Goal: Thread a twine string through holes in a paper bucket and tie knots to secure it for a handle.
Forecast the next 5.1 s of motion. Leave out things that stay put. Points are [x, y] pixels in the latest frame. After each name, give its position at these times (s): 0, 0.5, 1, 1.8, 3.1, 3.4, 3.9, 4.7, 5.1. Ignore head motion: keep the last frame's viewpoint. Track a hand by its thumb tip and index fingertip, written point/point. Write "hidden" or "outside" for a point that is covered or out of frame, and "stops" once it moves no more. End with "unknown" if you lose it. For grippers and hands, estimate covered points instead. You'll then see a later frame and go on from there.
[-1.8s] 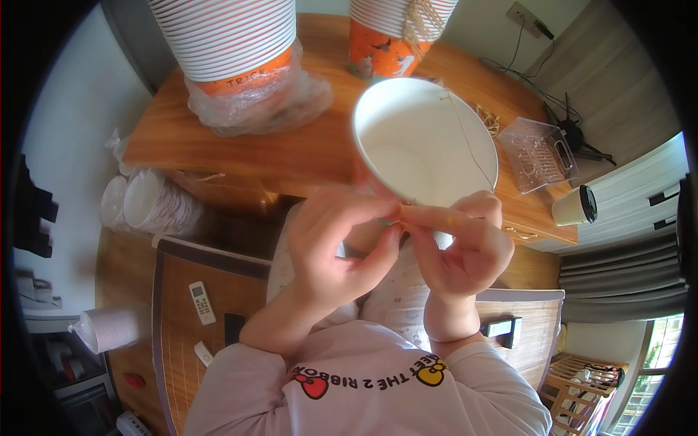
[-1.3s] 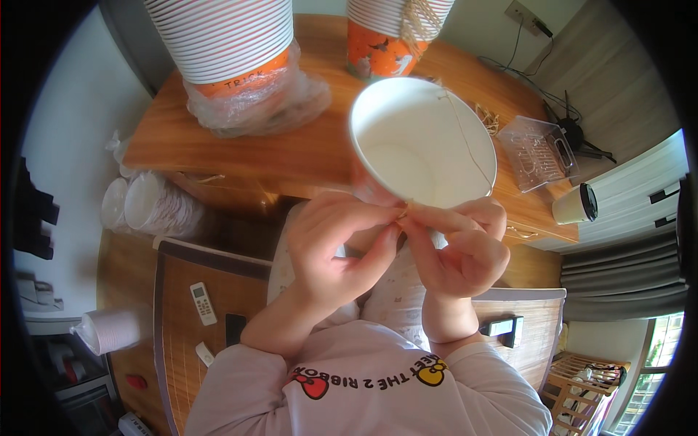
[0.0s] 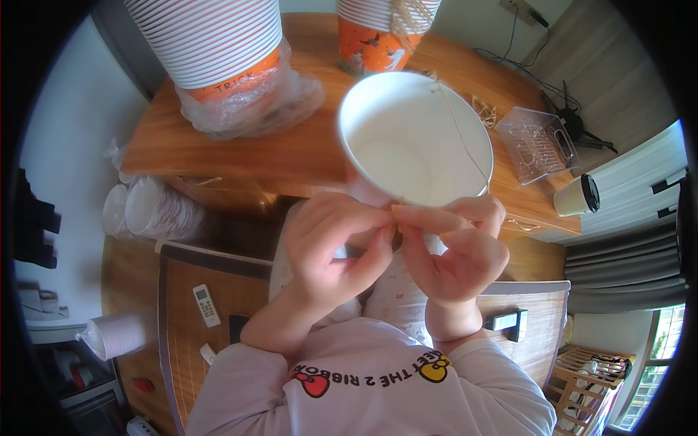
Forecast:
left hand: [386, 224]/[384, 217] [388, 222]/[385, 217] [389, 224]/[390, 217] [392, 227]/[391, 217] [389, 223]/[393, 215] [389, 226]/[383, 220] [388, 223]/[383, 219] [404, 233]/[398, 223] [409, 231]/[410, 226]
right hand: [403, 221]/[423, 231] [407, 219]/[456, 228] [412, 220]/[459, 245] [408, 228]/[457, 247] [405, 226]/[458, 243] [406, 224]/[456, 242] [402, 230]/[416, 236] [421, 228]/[468, 228] [431, 226]/[473, 224]

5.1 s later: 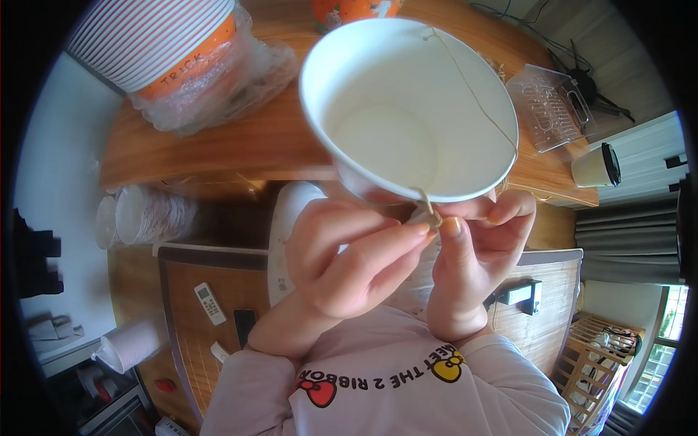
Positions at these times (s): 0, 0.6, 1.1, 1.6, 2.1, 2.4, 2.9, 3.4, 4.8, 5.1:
orange paper bucket with white interior: [407, 114] [407, 115] [410, 113] [409, 114] [409, 114] [410, 114] [406, 112] [404, 105] [417, 104] [417, 103]
piece of twine string: [515, 150] [515, 151] [516, 150] [516, 151] [514, 151] [515, 149] [512, 141] [510, 129] [517, 130] [518, 130]
left hand: [413, 226]/[413, 226] [415, 225]/[411, 222] [395, 223]/[385, 215] [389, 219]/[388, 214] [385, 218]/[383, 211] [385, 215]/[384, 203] [399, 216]/[397, 204] [393, 207]/[392, 198] [411, 203]/[408, 191] [412, 201]/[408, 189]
right hand: [440, 220]/[494, 214] [432, 229]/[494, 227] [409, 222]/[481, 233] [408, 223]/[478, 236] [412, 223]/[479, 235] [414, 223]/[476, 219] [400, 219]/[457, 217] [400, 214]/[453, 212] [420, 226]/[471, 224] [419, 228]/[471, 224]

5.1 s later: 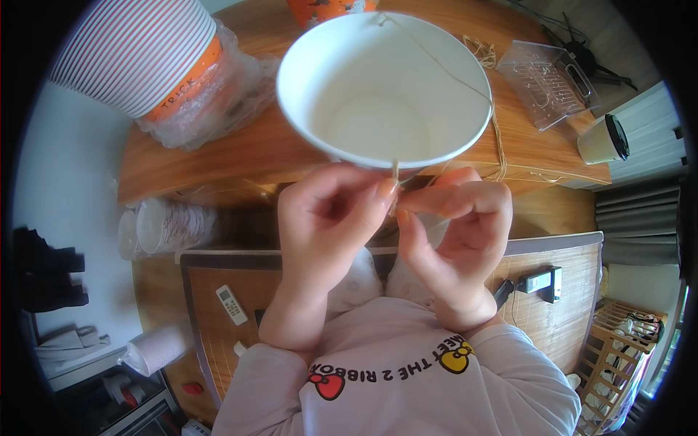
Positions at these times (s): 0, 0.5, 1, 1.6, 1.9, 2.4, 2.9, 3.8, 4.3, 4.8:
piece of twine string: [490, 105] [490, 104] [494, 108] [499, 111] [497, 110] [495, 107] [496, 110] [481, 106] [449, 140] [423, 128]
left hand: [388, 189]/[386, 178] [388, 191]/[388, 183] [384, 179]/[387, 172] [386, 177]/[391, 172] [405, 192]/[403, 175] [408, 191]/[404, 178] [394, 192]/[388, 188] [367, 207]/[399, 199] [375, 180]/[399, 177] [351, 190]/[284, 145]
right hand: [401, 215]/[449, 207] [393, 220]/[443, 204] [396, 210]/[440, 204] [401, 213]/[443, 207] [425, 204]/[477, 200] [418, 194]/[446, 190] [398, 188]/[436, 183] [412, 220]/[425, 202] [406, 233]/[417, 229] [410, 237]/[428, 226]

